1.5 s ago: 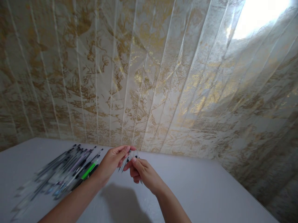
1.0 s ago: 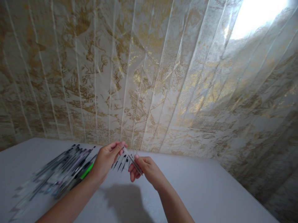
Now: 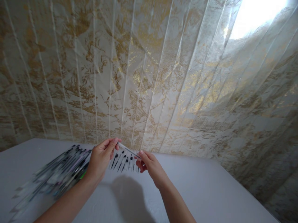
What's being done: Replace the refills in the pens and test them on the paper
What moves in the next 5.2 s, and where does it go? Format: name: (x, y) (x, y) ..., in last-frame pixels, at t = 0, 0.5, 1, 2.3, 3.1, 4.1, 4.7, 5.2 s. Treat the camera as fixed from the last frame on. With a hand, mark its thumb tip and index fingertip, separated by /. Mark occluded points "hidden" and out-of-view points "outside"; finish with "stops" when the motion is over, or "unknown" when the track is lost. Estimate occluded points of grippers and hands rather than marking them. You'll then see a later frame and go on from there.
clear pen barrel: (130, 151) (129, 149) (132, 150) (133, 152) (147, 159) (141, 160) stops
black ink refill: hidden hidden hidden hidden (150, 174) hidden (144, 166) (142, 166)
left hand: (118, 139)/(120, 141) (119, 139)/(121, 141) (119, 140)/(121, 143) (121, 142)/(121, 147) (133, 156)/(133, 160) (138, 176)/(140, 175) (139, 175)/(140, 174) (134, 172)/(137, 170)
right hand: (139, 151)/(136, 161) (138, 152)/(138, 161) (137, 154)/(138, 157) (144, 157)/(144, 157) (147, 163)/(146, 168) (147, 166)/(147, 164) (149, 164)/(145, 159) (147, 163)/(144, 159)

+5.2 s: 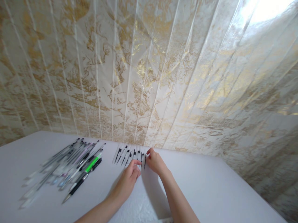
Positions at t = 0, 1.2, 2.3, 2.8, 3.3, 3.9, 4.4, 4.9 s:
left hand: (138, 167)/(141, 165) (139, 164)/(142, 164) (128, 153)/(136, 155) (130, 158)/(131, 149) (130, 158)/(130, 150) (121, 150)/(122, 145) unknown
right hand: (150, 159)/(148, 155) (151, 158)/(146, 153) (130, 161)/(127, 163) (153, 156)/(150, 159) (150, 150)/(149, 154) (154, 155)/(150, 155) (156, 154)/(152, 155) (156, 159)/(151, 149)

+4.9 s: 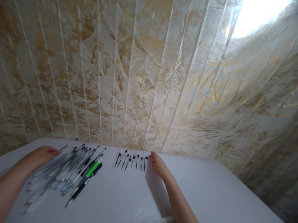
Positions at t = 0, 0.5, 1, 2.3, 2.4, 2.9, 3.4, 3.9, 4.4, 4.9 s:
clear pen barrel: hidden (90, 135) (141, 151) (124, 209) (123, 208) (122, 191) (122, 199) (122, 191) (121, 189) (126, 189)
small black pen end cap: hidden (100, 127) (144, 142) hidden hidden hidden hidden hidden hidden hidden
right hand: (155, 163)/(150, 152) (154, 162)/(148, 154) (138, 149)/(132, 158) (124, 205)/(114, 222) (122, 205)/(116, 219) (127, 194)/(120, 210) (128, 189)/(118, 210) (128, 186)/(120, 207) (126, 190)/(122, 199) (130, 195)/(129, 196)

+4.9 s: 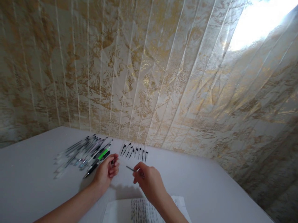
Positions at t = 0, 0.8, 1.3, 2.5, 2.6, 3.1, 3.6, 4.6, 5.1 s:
clear pen barrel: (131, 169) (163, 162) (150, 153) hidden hidden (148, 153) stops
black ink refill: hidden (130, 157) (132, 160) (133, 167) (134, 171) (151, 155) hidden hidden (150, 156)
left hand: (116, 156)/(118, 157) (118, 156)/(118, 157) (120, 157)/(121, 158) (126, 159)/(126, 161) (125, 158)/(125, 160) (134, 168)/(133, 168) (134, 159)/(137, 152) (137, 153)/(143, 154) (148, 172)/(151, 174)
right hand: (134, 174)/(133, 175) (162, 157)/(163, 162) (153, 151)/(152, 153) (135, 165)/(136, 167) (134, 170)/(135, 171) (153, 153)/(153, 156) (140, 157)/(137, 155) (149, 155)/(147, 155) (154, 152)/(153, 152)

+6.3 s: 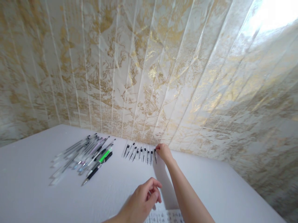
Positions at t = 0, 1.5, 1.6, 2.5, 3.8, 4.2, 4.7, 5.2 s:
clear pen barrel: hidden (152, 154) (151, 155) (144, 180) (142, 171) (141, 170) (137, 173) (138, 166)
left hand: (157, 192)/(161, 191) (149, 166)/(151, 170) (149, 168)/(151, 170) (137, 153)/(139, 157) (133, 150)/(136, 151) (132, 148)/(135, 150) stops
right hand: (160, 150)/(155, 150) (148, 152)/(145, 159) (147, 153)/(146, 162) (139, 170)/(131, 187) (137, 170)/(142, 172) (139, 163)/(137, 172) (138, 164)/(133, 178) (137, 163)/(135, 174)

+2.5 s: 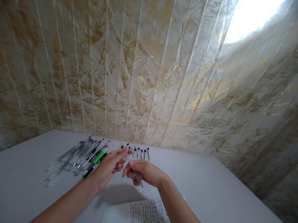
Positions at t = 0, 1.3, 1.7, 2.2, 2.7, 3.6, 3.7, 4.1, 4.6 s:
clear pen barrel: (135, 171) (133, 165) (132, 163) (129, 167) (130, 161) (133, 157) (133, 156) (138, 154) (157, 151)
black ink refill: hidden hidden hidden hidden hidden hidden hidden (127, 155) (122, 149)
left hand: (128, 149)/(131, 153) (125, 147)/(128, 149) (124, 145)/(128, 148) (124, 145)/(127, 148) (123, 145)/(127, 147) (122, 148)/(124, 149) (120, 147)/(121, 151) (121, 150)/(124, 154) (114, 146)/(115, 150)
right hand: (130, 162)/(123, 178) (128, 163)/(133, 166) (130, 157)/(129, 166) (129, 158)/(126, 171) (128, 158)/(128, 168) (134, 160)/(137, 159) (137, 158)/(137, 157) (142, 156)/(143, 156) (157, 154)/(157, 154)

